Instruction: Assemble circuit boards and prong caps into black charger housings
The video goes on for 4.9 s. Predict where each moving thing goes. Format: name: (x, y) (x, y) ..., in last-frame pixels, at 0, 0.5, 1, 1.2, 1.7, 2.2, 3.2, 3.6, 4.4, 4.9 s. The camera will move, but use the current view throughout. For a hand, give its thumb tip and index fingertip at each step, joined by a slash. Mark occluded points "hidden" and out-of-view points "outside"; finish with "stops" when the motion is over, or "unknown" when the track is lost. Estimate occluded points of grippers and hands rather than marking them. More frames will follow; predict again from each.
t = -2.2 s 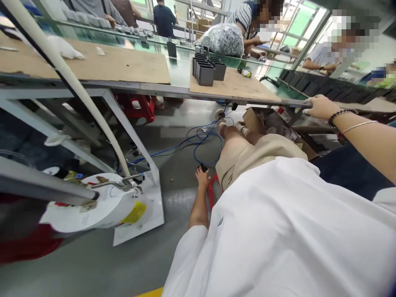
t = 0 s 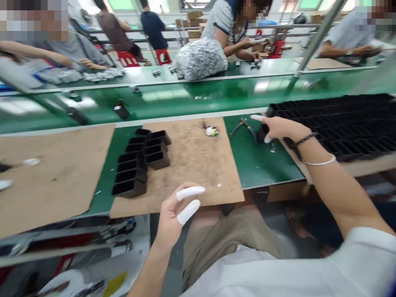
black charger housing: (129, 189) (129, 186) (172, 181) (197, 171) (209, 169) (212, 168) (213, 170) (214, 170) (222, 192) (216, 174)
circuit board with prong cap: (211, 130) (211, 129) (209, 123) (215, 124) (226, 153) (223, 166) (224, 167) (224, 169) (222, 176) (222, 167)
left hand: (199, 201)/(201, 193) (144, 182)/(105, 178) (186, 181)/(159, 173) (208, 174)/(186, 162) (217, 178)/(208, 157) (222, 177)/(217, 151) (227, 176)/(220, 153) (229, 176)/(220, 153) (226, 204)/(233, 178) (226, 179)/(217, 158)
right hand: (271, 140)/(256, 118) (214, 137)/(217, 130) (210, 132)/(210, 128) (214, 136)/(214, 124) (227, 169)/(228, 145) (222, 177)/(223, 156) (226, 177)/(222, 156) (228, 178)/(223, 155) (232, 167)/(232, 160) (233, 164)/(224, 156)

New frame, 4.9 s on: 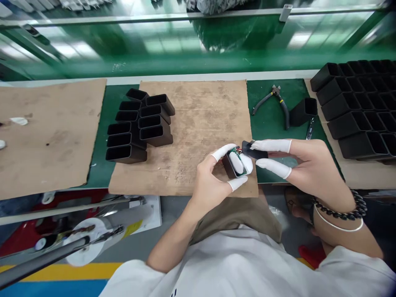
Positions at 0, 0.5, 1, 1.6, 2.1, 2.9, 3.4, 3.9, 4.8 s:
black charger housing: (231, 166) (227, 158) (228, 158) (230, 158) (230, 149) (230, 154) stops
circuit board with prong cap: (241, 160) (233, 149) (233, 152) (235, 153) (234, 144) (234, 150) stops
left hand: (243, 175)/(235, 145) (235, 165)/(227, 142) (236, 166)/(226, 142) (233, 164)/(229, 141) (217, 168)/(196, 140) (229, 158)/(231, 136) (229, 160)/(231, 138) (228, 160)/(229, 134) (212, 163)/(203, 136)
right hand: (259, 159)/(249, 147) (239, 162)/(232, 153) (241, 160)/(232, 154) (230, 168)/(228, 155) (239, 154)/(234, 149) (238, 158)/(228, 151) (234, 162)/(227, 154) (234, 166)/(230, 154) (234, 160)/(230, 154)

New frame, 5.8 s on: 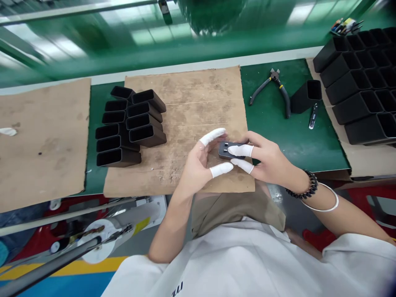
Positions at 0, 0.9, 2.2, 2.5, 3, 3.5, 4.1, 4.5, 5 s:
black charger housing: (227, 152) (234, 159) (236, 159) (227, 161) (220, 165) (220, 164) (224, 163) (236, 152) (233, 146)
circuit board with prong cap: (231, 149) hidden hidden (248, 153) (244, 163) (240, 161) (241, 152) (247, 150) (238, 145)
left hand: (235, 166)/(225, 132) (250, 169)/(225, 141) (255, 176)/(214, 147) (238, 191)/(215, 142) (241, 184)/(218, 153) (239, 186)/(216, 146) (243, 188)/(214, 153) (234, 174)/(223, 144) (207, 160)/(192, 140)
right hand: (236, 161)/(226, 158) (241, 143)/(235, 153) (246, 154)/(245, 152) (253, 152)/(255, 150) (245, 157)/(247, 163) (242, 154)/(239, 157) (231, 171)/(242, 155) (239, 165)/(243, 155) (233, 153)/(230, 153)

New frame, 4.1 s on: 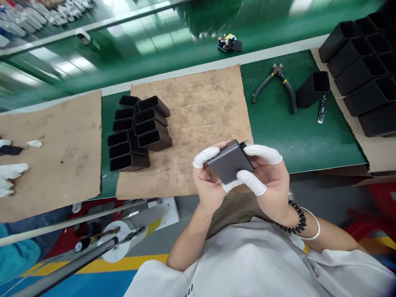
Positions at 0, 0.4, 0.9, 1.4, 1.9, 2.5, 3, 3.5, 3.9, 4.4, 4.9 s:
black charger housing: (230, 163) (242, 152) (238, 146) (234, 151) (242, 161) (220, 151) outside (124, 5) stops
circuit board with prong cap: (246, 152) (252, 149) (243, 144) (242, 137) (239, 142) (235, 150) hidden hidden hidden hidden hidden
black charger housing: (129, 163) (129, 163) (129, 163) (129, 163) (129, 163) (129, 163) (129, 163) (129, 163) (129, 163) (130, 162) (154, 176)
circuit board with prong cap: (228, 44) (228, 44) (228, 44) (228, 44) (228, 44) (228, 44) (228, 44) (108, 53) (143, 64) (214, 145) (212, 146)
left hand: (250, 188)/(218, 154) (240, 174)/(227, 144) (212, 161)/(196, 142) (248, 169)/(220, 134) (267, 177)/(233, 151) (204, 136)/(221, 157) (199, 165)/(202, 154) (196, 164)/(201, 155) (194, 166)/(199, 158) (151, 164)/(110, 155) (170, 175)/(137, 169)
right hand: (236, 171)/(247, 154) (244, 164)/(248, 154) (238, 153)/(235, 153) (234, 150)/(240, 141) (245, 147)/(253, 154) (236, 169)/(224, 137) (217, 27)/(224, 19) (140, 74)/(133, 65) (166, 73)/(163, 69) (236, 118)/(207, 122) (224, 134)/(216, 139)

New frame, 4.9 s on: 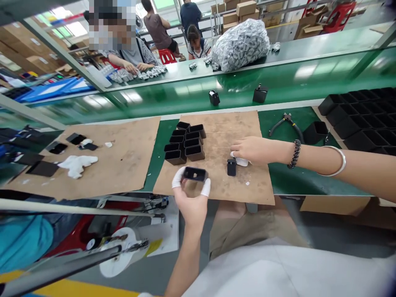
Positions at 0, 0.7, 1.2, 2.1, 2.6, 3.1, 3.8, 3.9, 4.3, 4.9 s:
black charger housing: (195, 176) (250, 173) (254, 173) (258, 179) (257, 179) (254, 181) (253, 182) (253, 182) (259, 187) (252, 175)
circuit board with prong cap: (237, 163) (274, 161) (271, 170) (273, 174) (271, 175) (268, 179) (266, 179) (264, 178) (266, 184) (265, 169)
left hand: (207, 177)/(185, 168) (255, 186)/(243, 158) (265, 189)/(259, 156) (267, 193)/(264, 159) (265, 192)/(262, 160) (256, 194)/(257, 164) (263, 194)/(256, 167) (261, 194)/(255, 168) (265, 207)/(262, 174) (253, 182)/(258, 161)
right hand: (247, 154)/(239, 158) (278, 172)/(264, 159) (275, 185)/(269, 164) (278, 189)/(272, 165) (276, 189)/(269, 169) (267, 193)/(261, 170) (262, 193)/(258, 176) (261, 194)/(257, 175) (285, 174)/(280, 155) (275, 171)/(266, 155)

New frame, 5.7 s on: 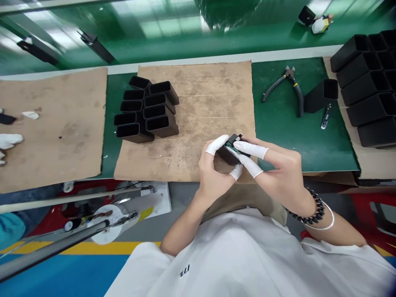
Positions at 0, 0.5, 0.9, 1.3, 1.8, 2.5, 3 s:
black charger housing: (226, 154) (230, 156) (228, 155) (238, 139) (227, 148) (229, 151) (239, 151)
circuit board with prong cap: (235, 146) (238, 151) (234, 152) (250, 137) (232, 146) (231, 149) (239, 148)
left hand: (239, 163)/(228, 138) (240, 164)/(231, 140) (239, 165)/(224, 143) (222, 163)/(213, 145) (220, 163)/(209, 134) (228, 153)/(226, 141) (234, 155)/(228, 143)
right hand: (244, 156)/(231, 145) (250, 167)/(233, 157) (232, 165)/(235, 152) (237, 154)/(232, 142) (232, 159)/(225, 148) (234, 159)/(225, 137) (243, 160)/(240, 142)

